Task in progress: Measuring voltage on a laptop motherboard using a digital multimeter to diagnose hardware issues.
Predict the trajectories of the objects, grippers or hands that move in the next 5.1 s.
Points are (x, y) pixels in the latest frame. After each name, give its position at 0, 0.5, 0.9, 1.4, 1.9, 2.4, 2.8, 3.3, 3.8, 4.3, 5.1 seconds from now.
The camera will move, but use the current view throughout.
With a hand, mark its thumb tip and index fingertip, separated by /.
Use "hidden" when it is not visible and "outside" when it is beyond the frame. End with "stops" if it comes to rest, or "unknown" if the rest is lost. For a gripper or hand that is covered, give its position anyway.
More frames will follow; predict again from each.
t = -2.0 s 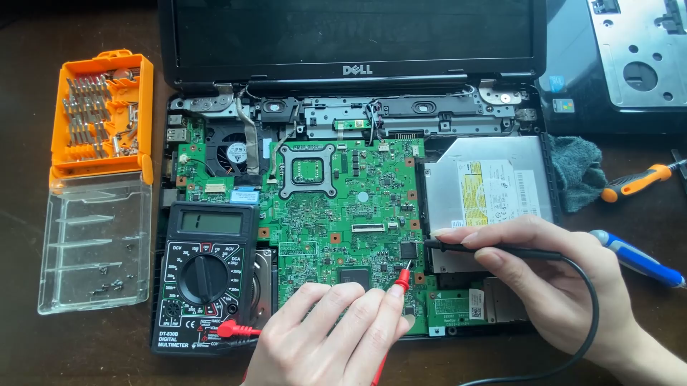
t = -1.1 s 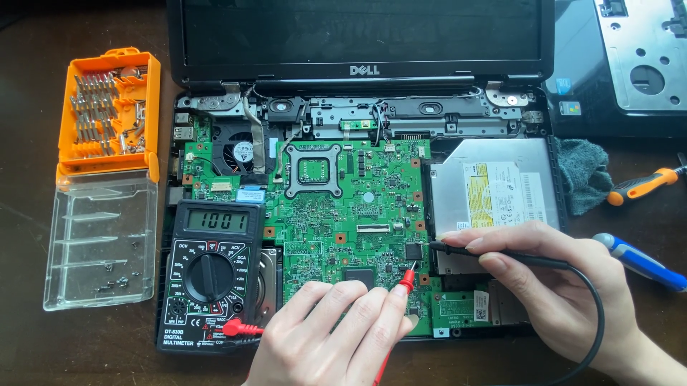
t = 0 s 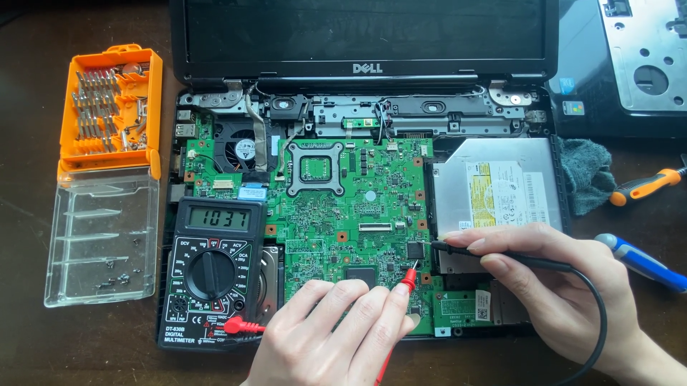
red test probe with lead: (407, 284) (407, 284) (408, 284) (408, 284) (402, 282) (373, 261) (366, 258) (366, 256) (365, 257) (366, 255) (373, 263)
black test probe with lead: (494, 253) (494, 254) (494, 254) (496, 257) (500, 263) (441, 264) (413, 256) stops
left hand: (420, 313)/(404, 290) (421, 312)/(404, 289) (420, 314)/(403, 290) (419, 313)/(402, 290) (417, 311)/(401, 288) (390, 286)/(372, 268) (382, 283)/(367, 266) (381, 282)/(364, 265) (382, 284)/(366, 264) (384, 283)/(366, 260) (396, 280)/(375, 258)
right hand: (491, 260)/(469, 246) (490, 259)/(472, 249) (489, 262)/(468, 248) (491, 263)/(469, 251) (487, 269)/(468, 258) (462, 305)/(443, 275) (458, 305)/(417, 273) (453, 298)/(417, 263) stops

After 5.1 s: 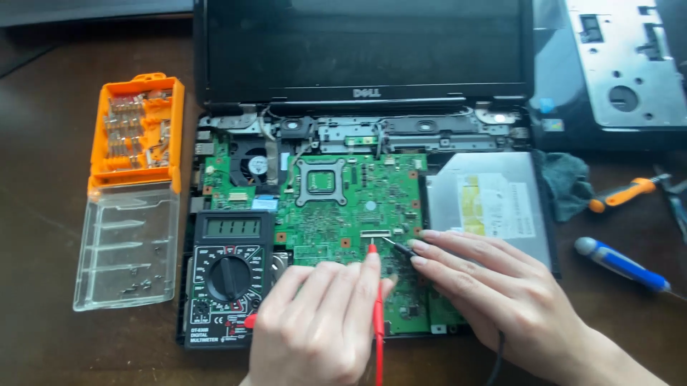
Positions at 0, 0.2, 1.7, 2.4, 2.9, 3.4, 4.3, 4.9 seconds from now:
black digital multimeter: (228, 279) (228, 279) (228, 279) (228, 279) (227, 291) (273, 296) (280, 290) (280, 290)
red test probe with lead: (375, 263) (373, 278) (385, 153) (380, 155) (370, 153) (369, 151) (384, 160) (385, 158)
black test probe with lead: (408, 253) (407, 256) (436, 248) (439, 252) (214, 373) (304, 370) (441, 257) (434, 247)
left hand: (395, 276)/(376, 258) (385, 274)/(370, 253) (406, 162)/(375, 188) (397, 160)/(381, 188) (387, 161)/(363, 186) (388, 159)/(363, 185) (403, 163)/(376, 189) (406, 164)/(350, 182)
right hand: (445, 294)/(416, 264) (444, 305)/(410, 267) (443, 286)/(443, 268) (445, 287)/(445, 268) outside/(214, 368) outside/(309, 375) (444, 299)/(446, 269) (443, 285)/(441, 260)

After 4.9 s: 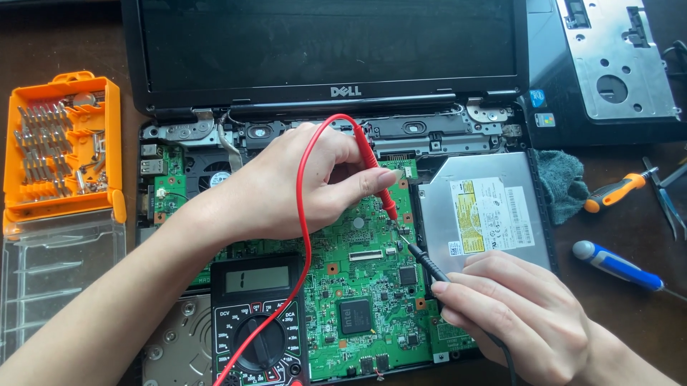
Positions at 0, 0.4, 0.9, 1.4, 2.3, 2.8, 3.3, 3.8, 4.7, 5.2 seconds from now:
red test probe with lead: (375, 172) (375, 169) (376, 169) (377, 165) (380, 164) (382, 165) (381, 166) (382, 165) (370, 153) (370, 153)
black test probe with lead: (435, 271) (430, 268) (429, 269) (431, 270) (435, 269) (436, 268) (436, 268) (434, 267) (422, 256) (420, 255)
left hand: (399, 177)/(335, 201) (400, 179)/(358, 204) (401, 176)/(340, 202) (404, 174)/(340, 204) (407, 171)/(356, 206) (407, 174)/(367, 208) (406, 173)/(362, 208) (407, 174)/(357, 206) (390, 159)/(371, 187) (390, 160)/(367, 189)
right hand: (447, 315)/(443, 287) (442, 313)/(433, 285) (439, 316)/(429, 288) (438, 317)/(431, 288) (443, 316)/(436, 290) (445, 314)/(435, 287) (444, 312)/(435, 286) (444, 312)/(436, 286) (441, 301)/(422, 273) (438, 298)/(419, 271)

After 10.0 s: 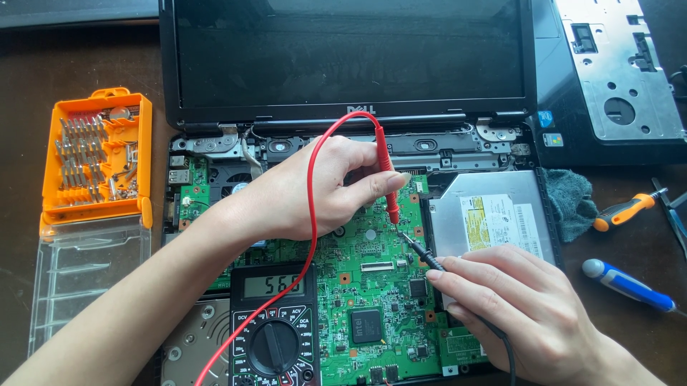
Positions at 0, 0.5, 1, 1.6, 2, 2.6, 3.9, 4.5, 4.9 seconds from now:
red test probe with lead: (386, 169) (388, 167) (387, 170) (387, 170) (389, 172) (388, 173) (382, 246) (379, 317) (381, 313)
black test probe with lead: (433, 263) (437, 265) (436, 267) (436, 264) (437, 265) (437, 264) (421, 298) (420, 307) (423, 305)
left hand: (406, 179)/(392, 207) (406, 172)/(397, 196) (406, 176)/(399, 201) (406, 177)/(399, 206) (408, 180)/(398, 209) (406, 179)/(399, 208) (408, 265)/(366, 261) (401, 346)/(399, 313) (408, 342)/(399, 312)
right hand: (451, 307)/(433, 277) (454, 310)/(437, 281) (455, 310)/(437, 283) (456, 307)/(439, 277) (461, 307)/(439, 276) (460, 307)/(438, 276) (438, 345)/(423, 313) (440, 358)/(421, 328) (442, 349)/(425, 322)

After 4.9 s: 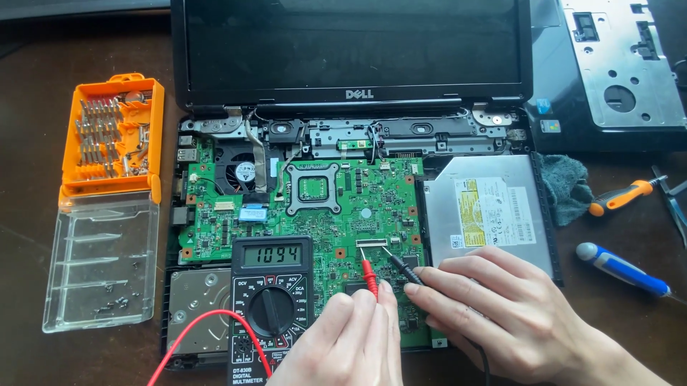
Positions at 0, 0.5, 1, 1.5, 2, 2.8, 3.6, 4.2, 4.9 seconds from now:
red test probe with lead: (371, 282) (370, 281) (370, 281) (372, 281) (358, 269) (297, 159) stops
black test probe with lead: (411, 276) (410, 276) (411, 275) (411, 275) (414, 277) (438, 179) (425, 185) stops
left hand: (396, 309)/(388, 282) (394, 310)/(386, 282) (398, 309)/(387, 282) (397, 303)/(386, 287) (369, 301)/(360, 279) (315, 165)/(326, 162) (314, 167)/(325, 168) stops
right hand: (428, 316)/(412, 291) (429, 316)/(411, 290) (430, 315)/(412, 289) (431, 318)/(414, 290) (440, 321)/(416, 292) (432, 170)/(434, 173) (411, 184)/(414, 183) stops

